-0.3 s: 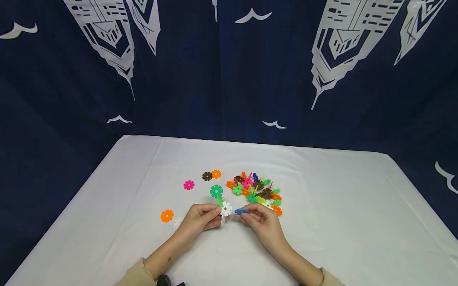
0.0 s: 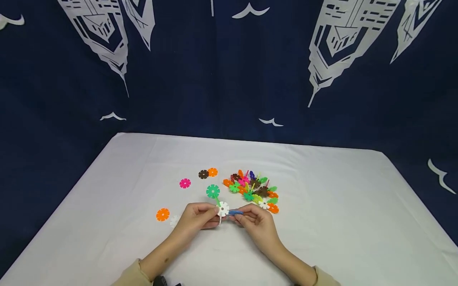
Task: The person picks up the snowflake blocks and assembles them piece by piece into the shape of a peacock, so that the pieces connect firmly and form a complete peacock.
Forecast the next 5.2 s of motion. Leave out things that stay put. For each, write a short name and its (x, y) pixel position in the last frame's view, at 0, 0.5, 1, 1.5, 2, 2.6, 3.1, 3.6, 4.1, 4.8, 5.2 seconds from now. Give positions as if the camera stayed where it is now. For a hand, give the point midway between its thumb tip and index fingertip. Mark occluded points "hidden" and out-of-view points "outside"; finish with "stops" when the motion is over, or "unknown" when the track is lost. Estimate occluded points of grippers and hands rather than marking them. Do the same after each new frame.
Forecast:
light blue snowflake block: (235, 213) (234, 215) (233, 219) (228, 225) (234, 226) (232, 223) (229, 223) (222, 222) (221, 221) stops
teal green snowflake block: (213, 191) (213, 194) (216, 196) (223, 201) (229, 203) (231, 199) (227, 202) (226, 197) stops
white and light green block assembly: (222, 207) (222, 211) (224, 213) (222, 215) (227, 217) (229, 210) (226, 211) (223, 208) (221, 206) stops
left hand: (227, 211) (228, 216) (229, 218) (224, 216) (231, 218) (238, 203) (233, 207) (230, 208) (226, 205) stops
right hand: (241, 215) (239, 217) (239, 219) (236, 216) (239, 220) (237, 215) (233, 216) (272, 181) (262, 180) stops

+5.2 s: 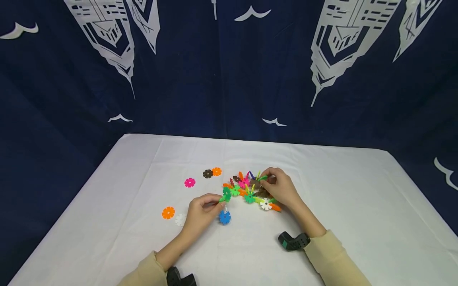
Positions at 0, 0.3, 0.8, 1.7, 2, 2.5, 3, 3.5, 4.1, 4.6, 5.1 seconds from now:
teal green snowflake block: (227, 194) (228, 194) (227, 196) (222, 201) (223, 202) (223, 203) (221, 202) (221, 201) (222, 202) (232, 200) (231, 199)
white and light green block assembly: (225, 203) (225, 204) (226, 204) (223, 209) (223, 208) (223, 209) (221, 208) stops
right hand: (266, 181) (265, 183) (258, 185) (262, 182) (265, 182) (266, 181) (227, 202) (225, 203) unknown

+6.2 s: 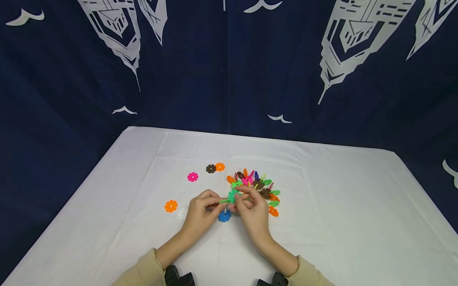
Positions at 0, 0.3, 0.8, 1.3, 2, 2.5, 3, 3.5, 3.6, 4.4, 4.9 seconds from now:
light blue snowflake block: (224, 215) (228, 214) (227, 215) (228, 217) (231, 219) (219, 218) (218, 218) (217, 223) (218, 225) (227, 216) (225, 213)
teal green snowflake block: (233, 195) (234, 196) (232, 197) (234, 199) (235, 192) (241, 186) (238, 189) (237, 197) (237, 200) (235, 193) (234, 192)
right hand: (240, 192) (240, 192) (239, 194) (240, 195) (242, 185) (248, 187) (244, 191) (244, 199) (243, 201) (273, 175) (262, 193)

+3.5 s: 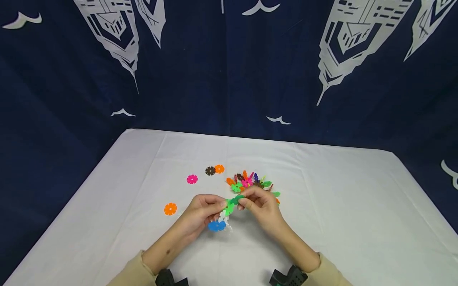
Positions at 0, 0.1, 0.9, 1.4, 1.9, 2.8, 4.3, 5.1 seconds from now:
light blue snowflake block: (217, 226) (218, 227) (227, 218) (224, 215) (226, 218) hidden (217, 225) (216, 221)
white and light green block assembly: (228, 211) (228, 213) (228, 202) (227, 201) (228, 204) (220, 204) (223, 207) (220, 209)
multicolored fan-shaped block assembly: (253, 185) (253, 185) (257, 193) (254, 198) (249, 201) (242, 204) (250, 206) (246, 210)
lime, brown and dark blue block assembly: hidden hidden hidden hidden hidden hidden (244, 189) (256, 199)
left hand: (233, 206) (234, 207) (231, 201) (232, 199) (235, 204) (239, 201) (241, 202) (232, 196)
right hand: (243, 201) (242, 203) (273, 177) (261, 194) (261, 192) (249, 198) (248, 180) (265, 197)

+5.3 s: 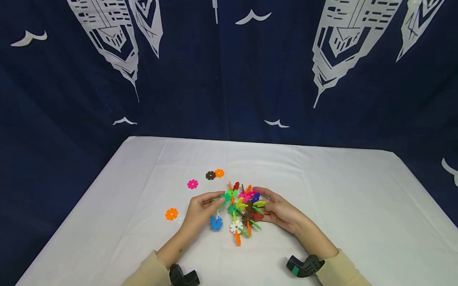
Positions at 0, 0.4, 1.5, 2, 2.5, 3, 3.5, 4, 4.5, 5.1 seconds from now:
teal green snowflake block: (228, 196) (228, 202) (234, 200) (237, 203) (235, 203) (236, 204) (237, 204) (238, 202) (238, 201) (235, 200)
white and light green block assembly: (218, 212) (224, 209) (222, 201) (223, 202) (222, 203) (220, 204) (222, 203) (223, 202) (224, 200) (226, 204)
lime, brown and dark blue block assembly: (255, 203) (248, 197) (248, 194) (252, 196) (252, 197) (252, 196) stops
left hand: (229, 198) (234, 196) (236, 200) (239, 202) (237, 204) (237, 204) (239, 203) (239, 202) (239, 200) (232, 200)
right hand: (263, 199) (254, 194) (254, 203) stops

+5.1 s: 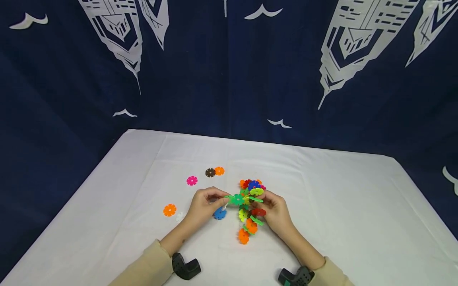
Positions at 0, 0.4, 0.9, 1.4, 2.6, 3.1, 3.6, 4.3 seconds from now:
light blue snowflake block: (220, 214) (221, 214) (225, 218) (219, 213) (204, 215) (213, 228) (212, 227) hidden
teal green snowflake block: (237, 199) (241, 200) (242, 200) (261, 186) (227, 190) (242, 197) (242, 199) hidden
white and light green block assembly: (227, 203) (229, 201) (233, 206) (226, 198) (214, 206) (222, 215) (222, 215) hidden
lime, brown and dark blue block assembly: (255, 193) (259, 192) (257, 187) (278, 176) (285, 174) (266, 185) (263, 186) hidden
left hand: (234, 199) (237, 198) (241, 200) (229, 190) (234, 198) (243, 203) (242, 205) unknown
right hand: (258, 203) (262, 203) (262, 201) (282, 188) (282, 185) (265, 196) (262, 200) unknown

